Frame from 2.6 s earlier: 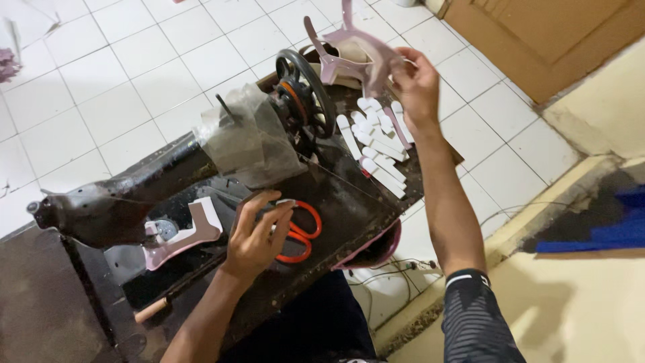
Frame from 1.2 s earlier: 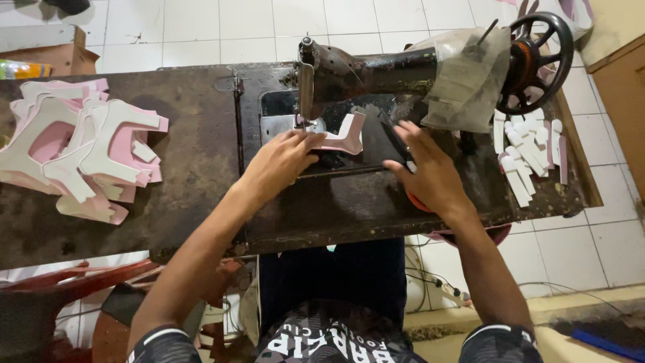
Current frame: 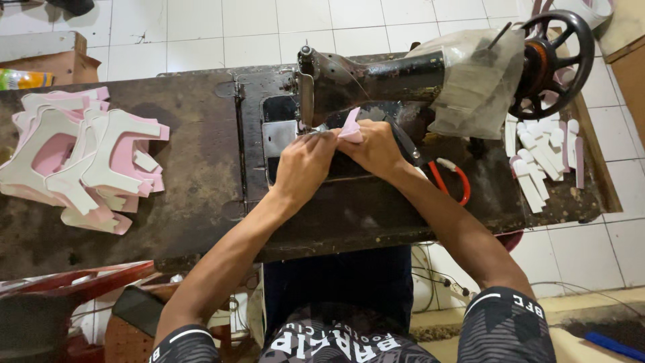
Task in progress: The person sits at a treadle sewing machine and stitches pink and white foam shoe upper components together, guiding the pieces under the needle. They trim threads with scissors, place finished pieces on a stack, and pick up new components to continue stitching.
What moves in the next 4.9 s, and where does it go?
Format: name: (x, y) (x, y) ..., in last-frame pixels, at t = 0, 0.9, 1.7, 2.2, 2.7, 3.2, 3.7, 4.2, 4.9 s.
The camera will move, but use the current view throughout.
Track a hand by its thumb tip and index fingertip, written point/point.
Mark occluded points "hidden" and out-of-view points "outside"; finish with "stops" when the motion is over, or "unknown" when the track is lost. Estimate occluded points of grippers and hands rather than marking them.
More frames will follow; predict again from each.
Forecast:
pink and white U-shaped shoe piece: (346, 131) (334, 151) (331, 152) (321, 163) (316, 162) (315, 157) (314, 151) (315, 147) (326, 133)
left hand: (336, 144)/(337, 131) (335, 179)/(337, 162) (328, 180)/(332, 158) (304, 181)/(316, 160) (301, 165)/(306, 150) (311, 183)/(313, 168) (304, 175)/(315, 156) (301, 164)/(311, 151) (302, 155)/(294, 140)
right hand: (334, 144)/(336, 135) (339, 114)/(335, 111) (341, 126)/(348, 135) (340, 124)/(334, 126) (334, 182)/(342, 171) (339, 178)/(337, 170) (341, 173)/(333, 162) (340, 170)/(328, 158) (326, 182)/(310, 168)

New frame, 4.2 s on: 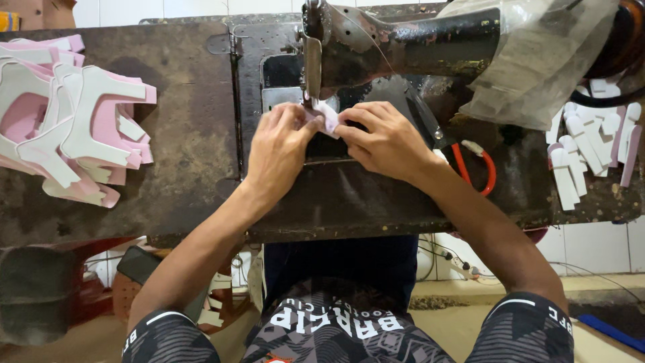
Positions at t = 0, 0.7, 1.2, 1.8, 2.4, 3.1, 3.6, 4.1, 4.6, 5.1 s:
pink and white U-shaped shoe piece: (324, 116) (337, 100) (322, 103) (261, 82) (271, 117) (263, 71) (254, 74) (263, 80) stops
black sewing machine handwheel: (617, 45) (617, 45) (617, 45) (617, 45) (617, 45) (617, 45) (613, 37) (644, 33) stops
left hand: (307, 136)/(318, 121) (308, 125)/(300, 107) (304, 114)/(302, 86) (304, 133)/(293, 115) (315, 132)/(299, 113) (303, 109)/(291, 97) (296, 102)/(287, 97) (305, 116)/(306, 114) (471, 182)/(485, 175) (533, 154)/(557, 137)
right hand: (350, 144)/(338, 130) (334, 157)/(317, 140) (342, 76)/(339, 52) (353, 73)/(356, 91) (352, 75)/(343, 84) (477, 115)/(460, 103) outside/(642, 8) outside (608, 191)/(621, 181) (567, 185)/(582, 178)

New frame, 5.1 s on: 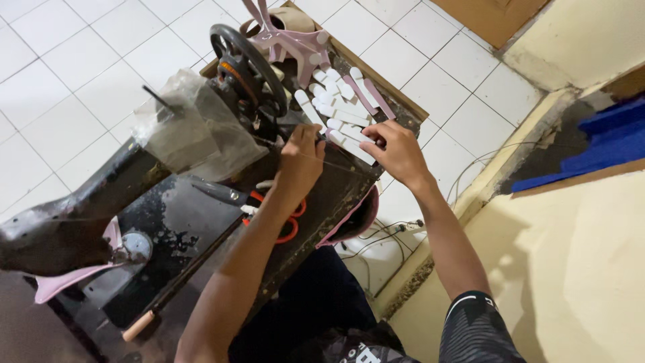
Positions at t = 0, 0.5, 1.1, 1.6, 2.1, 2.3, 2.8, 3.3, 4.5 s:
pink and white strap: (356, 150) (359, 128) (206, 270) (217, 305) (194, 313) (194, 314) (184, 298) (158, 306) outside
small white fastener tab: (337, 136) (289, 170) (193, 238) (201, 277) (165, 290) (174, 286) hidden hidden hidden
left hand: (323, 144)/(321, 125) (311, 174)/(308, 154) (200, 256)/(200, 247) (201, 286)/(200, 281) (182, 298)/(179, 289) (190, 294)/(191, 292) (180, 282)/(168, 283) (150, 303)/(146, 292) outside
right hand: (362, 145)/(367, 132) (364, 150)/(365, 149) (214, 251)/(201, 244) (194, 219)/(192, 215) (190, 287)/(178, 281) (191, 288)/(185, 283) outside outside outside

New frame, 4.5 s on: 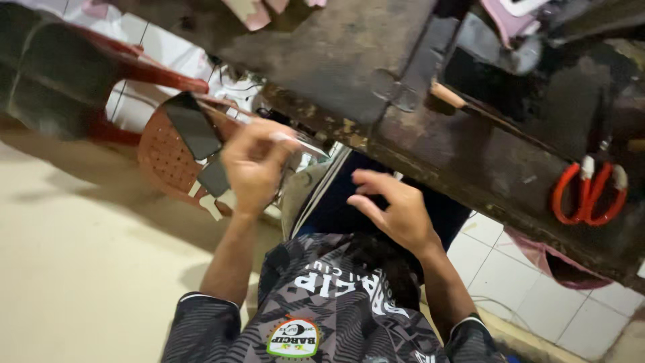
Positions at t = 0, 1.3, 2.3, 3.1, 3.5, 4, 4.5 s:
pink and white strap: (300, 146) (313, 73) (304, 132) (321, 167) (333, 179) (345, 192) (343, 190)
gray seat cushion: (299, 194) (299, 194) (343, 278) (342, 279) (339, 273) (327, 224) (325, 219)
left hand: (302, 139)/(294, 131) (275, 112)/(266, 105) (330, 218)/(283, 217) (324, 213)/(290, 214) (298, 183)/(294, 181) (313, 169)/(310, 163) (313, 170)/(309, 167)
right hand: (351, 204)/(356, 182) (306, 76)/(301, 77) (299, 143)/(294, 142) (314, 168)/(307, 156) (320, 203)/(322, 173) (332, 227)/(338, 190) (331, 225)/(337, 190)

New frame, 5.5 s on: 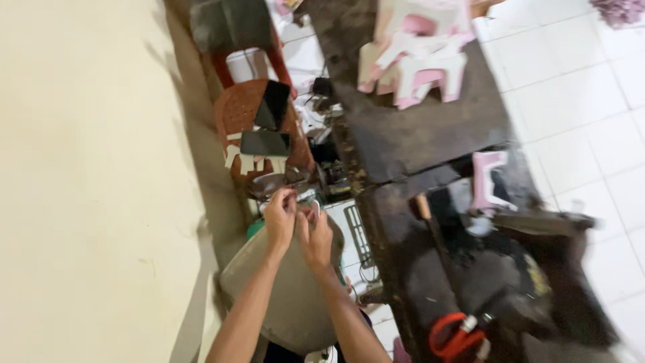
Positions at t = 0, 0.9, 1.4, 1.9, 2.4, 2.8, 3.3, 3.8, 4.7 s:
pink and white strap: (314, 209) (434, 198) (437, 197) (456, 198) (438, 199) (431, 216) (440, 233) (436, 236) (449, 278)
small white fastener tab: hidden (436, 155) (443, 150) (437, 152) (422, 155) (417, 174) (425, 189) (434, 221) (442, 250)
left hand: (296, 190)/(296, 186) (452, 143)/(451, 127) (460, 138)/(460, 122) (449, 142)/(449, 126) (428, 153)/(431, 137) (417, 178)/(422, 166) (421, 186)/(430, 176) (433, 216)/(442, 213) (440, 248)/(454, 243)
right hand: (302, 209)/(312, 199) (417, 183)/(423, 188) (422, 180)/(427, 182) (456, 182)/(440, 168) (439, 191)/(429, 176) (427, 216)/(413, 205) (435, 229)/(423, 223) (432, 229)/(433, 228) (444, 258)/(442, 258)

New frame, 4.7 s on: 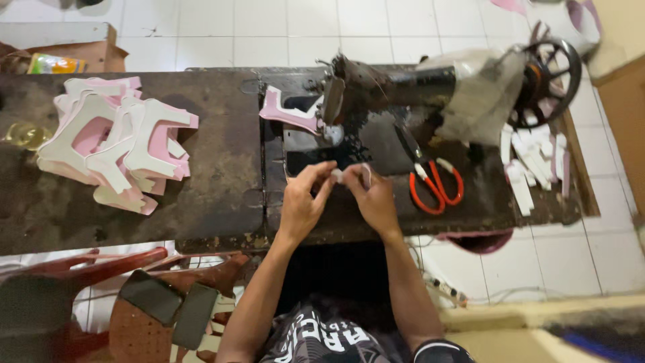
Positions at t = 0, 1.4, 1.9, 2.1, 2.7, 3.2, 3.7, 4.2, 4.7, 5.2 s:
pink and white strap: (366, 174) (353, 184) (374, 173) (372, 172) (382, 178) (383, 181) (369, 182) (391, 280) (473, 320) hidden
small white fastener tab: (338, 174) (332, 183) (344, 171) (343, 172) (351, 181) (351, 182) (341, 182) hidden hidden hidden
left hand: (334, 178)/(333, 163) (331, 185)/(328, 173) (338, 181)/(336, 174) (336, 180)/(334, 175) (348, 188)/(342, 184) (342, 185)/(339, 183) (339, 188)/(333, 185) (358, 280)/(360, 276) (352, 292)/(366, 296) (307, 133)/(306, 126)
right hand: (347, 173)/(347, 174) (338, 186)/(341, 182) (349, 175)/(352, 169) (346, 176)/(348, 172) (358, 181)/(356, 180) (356, 186)/(356, 186) (348, 183)/(346, 182) (386, 258)/(389, 267) (433, 267)/(413, 278) (371, 55)/(336, 65)

